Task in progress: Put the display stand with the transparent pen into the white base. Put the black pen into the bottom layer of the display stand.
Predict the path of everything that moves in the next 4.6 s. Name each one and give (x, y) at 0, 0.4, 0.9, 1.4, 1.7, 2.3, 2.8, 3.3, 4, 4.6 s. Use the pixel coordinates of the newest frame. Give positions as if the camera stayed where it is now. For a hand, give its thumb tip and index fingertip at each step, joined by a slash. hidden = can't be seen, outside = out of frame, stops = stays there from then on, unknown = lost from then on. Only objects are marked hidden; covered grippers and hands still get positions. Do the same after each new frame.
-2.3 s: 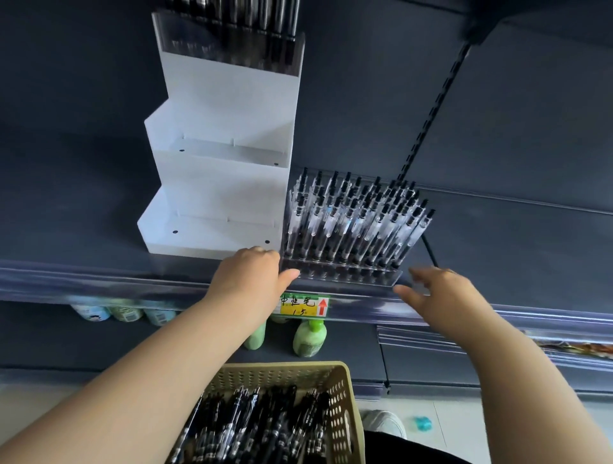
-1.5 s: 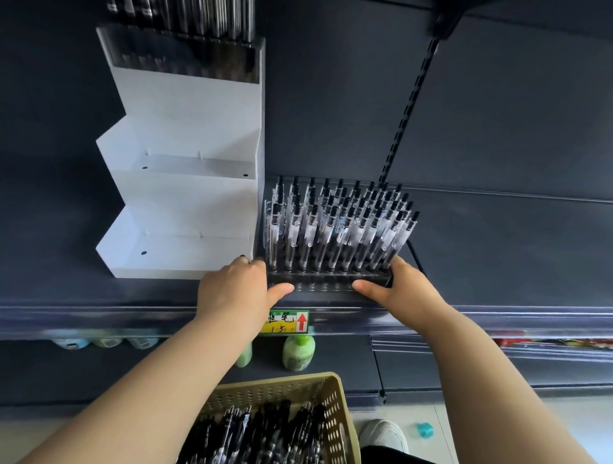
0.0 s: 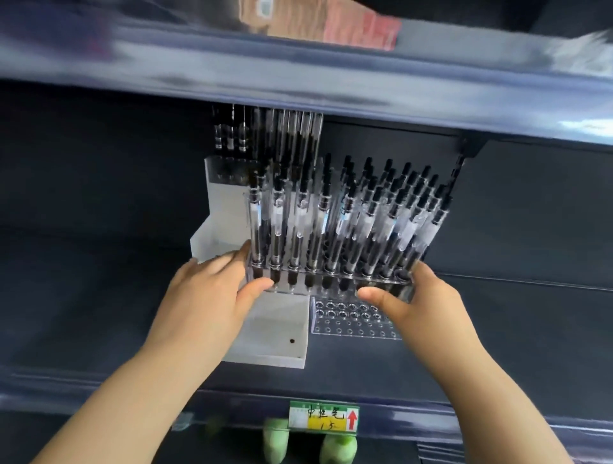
clear rack of transparent pens: (340, 232) (268, 209) (263, 201) (260, 209) (261, 216) (252, 221) stops
clear perforated pen rack: (356, 319) (356, 319) (356, 319) (356, 319) (356, 319) (356, 319) (356, 319) (359, 308) (363, 361) (368, 363)
left hand: (270, 281)/(260, 251) (203, 244)/(206, 215) (211, 226)/(211, 202) (210, 233)/(207, 219) (215, 239)/(207, 210) (195, 263)/(185, 221) (208, 404)/(216, 348) (352, 319)/(358, 285) (316, 396)/(349, 354) outside
right hand: (359, 287)/(393, 256) (289, 251)/(333, 225) (281, 236)/(315, 232) (278, 247)/(309, 243) (279, 252)/(312, 224) (287, 272)/(324, 232) (383, 354)/(391, 325) (358, 310)/(368, 287) (382, 373)/(377, 336) outside

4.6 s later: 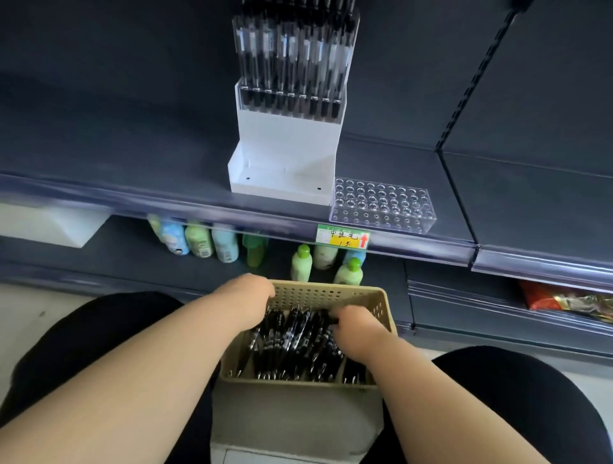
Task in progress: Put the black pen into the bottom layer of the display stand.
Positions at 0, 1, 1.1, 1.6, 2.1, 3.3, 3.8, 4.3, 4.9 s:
black pen: hidden hidden hidden (304, 342) (367, 221) (443, 144) (444, 167) (439, 169) (436, 170)
black pen: hidden hidden hidden (324, 337) (413, 201) (441, 166) (443, 176) stops
left hand: (256, 296)/(273, 288) (296, 333)/(293, 316) (296, 332)/(300, 319) (319, 320)/(320, 323) (371, 203)/(376, 186) (447, 133)/(457, 115) (450, 160)/(456, 147) (439, 172)/(438, 161) (337, 253)/(342, 245)
right hand: (336, 324)/(333, 322) (323, 333)/(327, 340) (326, 332)/(330, 340) (316, 332)/(324, 345) (402, 186)/(403, 194) (440, 171)/(435, 159) (457, 172)/(444, 164) (464, 176)/(446, 167) (379, 262)/(376, 255)

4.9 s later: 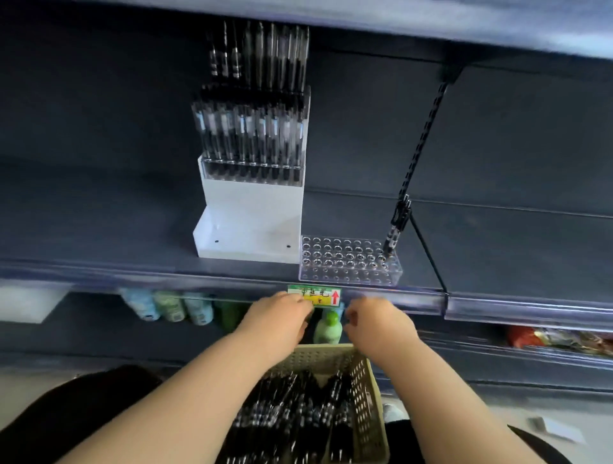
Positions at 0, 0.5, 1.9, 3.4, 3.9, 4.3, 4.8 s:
black pen: hidden hidden (302, 328) (402, 231) (403, 241) stops
black pen: hidden hidden (328, 324) (405, 232) stops
left hand: (306, 315)/(311, 306) (251, 419)/(259, 410) (312, 313)/(301, 309) (415, 225)/(404, 220) (407, 254)/(397, 253) (401, 260)/(392, 256) (312, 303)/(320, 288)
right hand: (349, 322)/(347, 313) (305, 415)/(308, 409) (330, 302)/(325, 317) (421, 238)/(419, 232) (418, 238)/(412, 235) (415, 245)/(417, 245) (348, 334)/(349, 315)

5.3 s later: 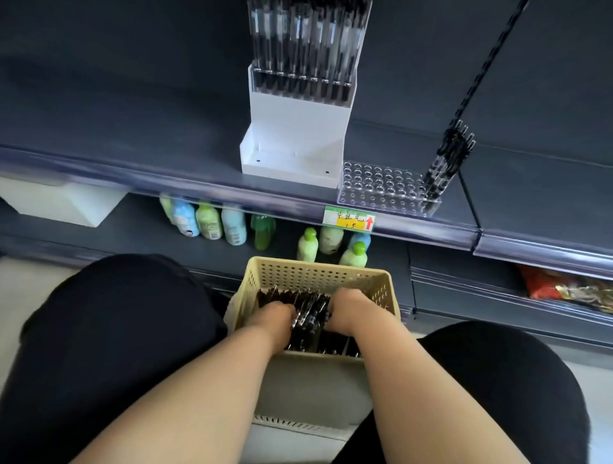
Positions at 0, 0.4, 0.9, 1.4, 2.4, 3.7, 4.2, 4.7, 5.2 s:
black pen: hidden hidden hidden (316, 268) (430, 104) (431, 155) (435, 159) hidden hidden
black pen: hidden hidden hidden (337, 259) (448, 126) (449, 140) (447, 145) hidden hidden
left hand: (280, 324)/(295, 314) (298, 312)/(303, 308) (312, 300)/(301, 304) (321, 265)/(319, 251) (436, 106)/(441, 94) (445, 151)/(442, 137) (444, 155)/(440, 149) (408, 151)/(406, 137) (335, 208)/(336, 189)
right hand: (330, 321)/(335, 313) (311, 319)/(317, 327) (313, 315)/(315, 323) (337, 261)/(341, 251) (456, 92)/(460, 87) (459, 101)/(464, 96) (464, 102)/(467, 98) (427, 110)/(427, 100) (349, 215)/(345, 202)

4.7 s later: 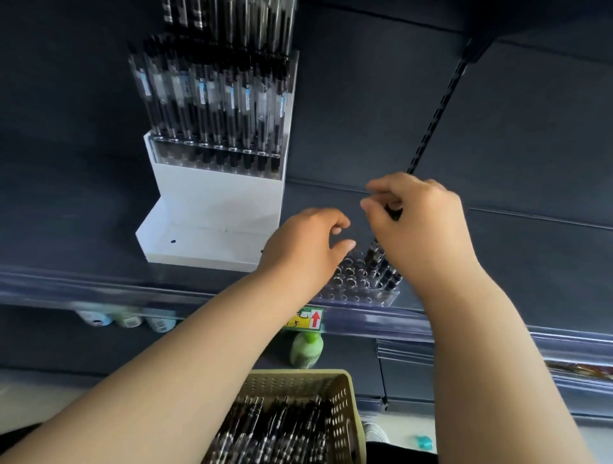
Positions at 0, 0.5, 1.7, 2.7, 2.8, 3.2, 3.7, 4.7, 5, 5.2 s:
black pen: hidden hidden hidden (238, 394) (238, 386) (252, 340) (290, 261) (355, 223) stops
black pen: hidden hidden hidden (274, 388) (281, 380) (288, 344) (390, 227) (396, 234) (392, 237) (389, 242)
left hand: (352, 238)/(348, 219) (257, 325)/(260, 293) (221, 456)/(230, 443) (238, 421)/(233, 381) (240, 413)/(231, 366) (255, 350)/(253, 324) (305, 257)/(293, 246) (360, 220)/(365, 199) stops
right hand: (367, 196)/(367, 181) (278, 334)/(274, 309) (244, 454)/outside (261, 399)/(270, 391) (267, 384)/(271, 387) (277, 338)/(283, 350) (394, 205)/(412, 202) (398, 202)/(406, 191) (393, 209)/(400, 189) (396, 210)/(398, 191)

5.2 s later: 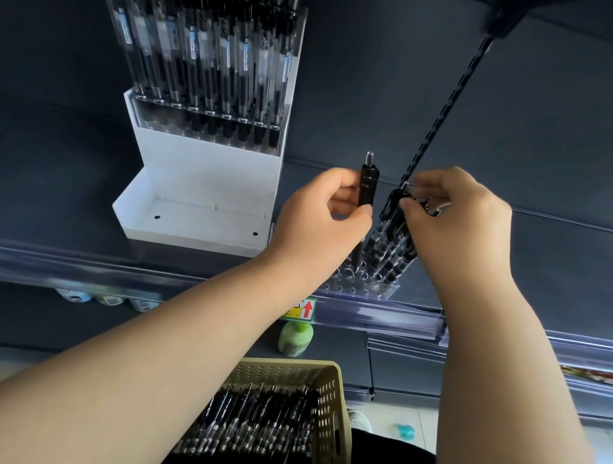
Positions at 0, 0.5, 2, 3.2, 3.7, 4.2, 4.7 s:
black pen: (364, 210) (379, 214) (385, 253) hidden hidden hidden hidden
black pen: hidden hidden hidden hidden hidden (214, 403) (203, 380)
black pen: hidden hidden hidden hidden hidden (236, 417) (244, 385)
left hand: (369, 207)/(377, 184) (384, 208)/(389, 183) (376, 250)/(377, 237) (171, 443)/(203, 412) (212, 411)/(212, 394) (210, 404)/(210, 391) (200, 364)/(190, 333)
right hand: (406, 197)/(410, 176) (415, 202)/(405, 195) (433, 195)/(421, 187) (244, 447)/(243, 433) (217, 418)/(223, 445) (209, 422)/(218, 426) (267, 341)/(260, 352)

